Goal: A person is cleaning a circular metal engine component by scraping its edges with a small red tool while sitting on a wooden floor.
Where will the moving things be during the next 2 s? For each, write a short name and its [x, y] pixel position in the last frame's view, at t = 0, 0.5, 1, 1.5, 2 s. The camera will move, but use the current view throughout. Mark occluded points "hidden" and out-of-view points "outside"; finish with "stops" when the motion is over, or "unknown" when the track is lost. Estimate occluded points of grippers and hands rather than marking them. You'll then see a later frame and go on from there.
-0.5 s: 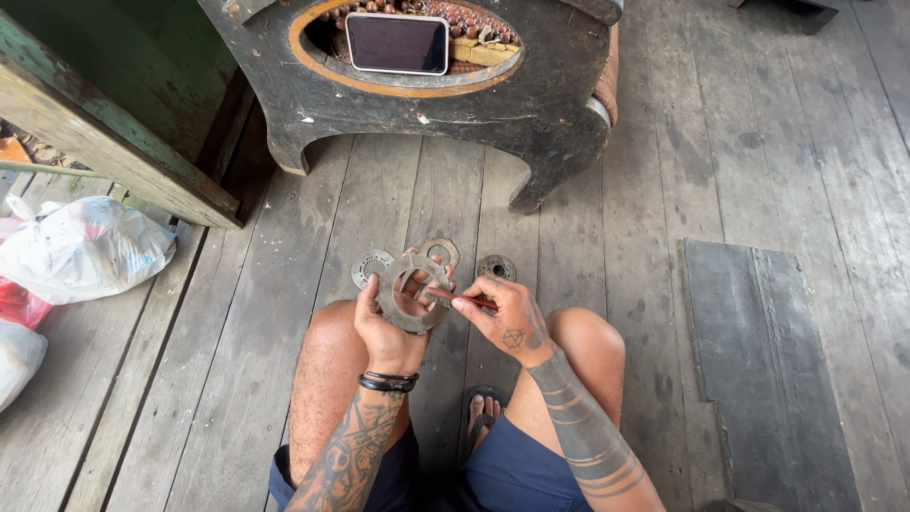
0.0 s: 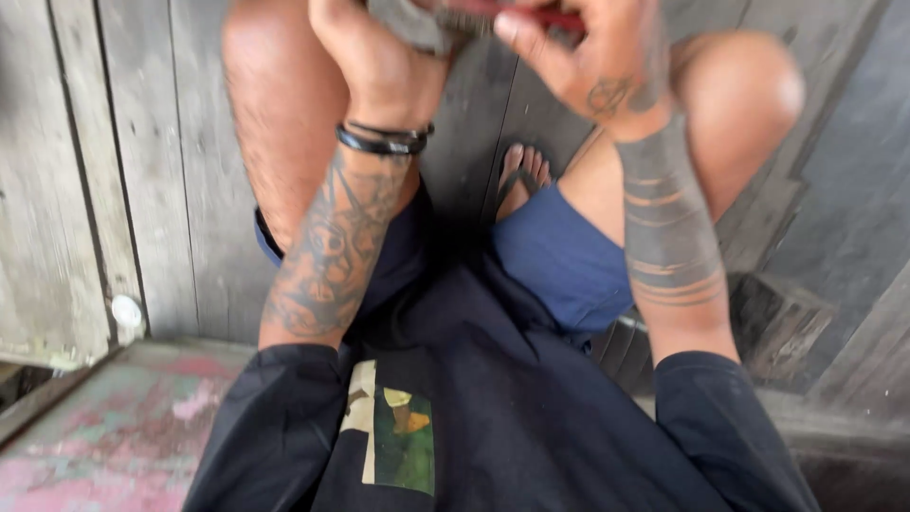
notched gray metal ring: [412, 21] [426, 12] [439, 3] outside [506, 27]
small red-handled wire brush: [515, 14] [514, 22] [512, 29] [488, 43] outside

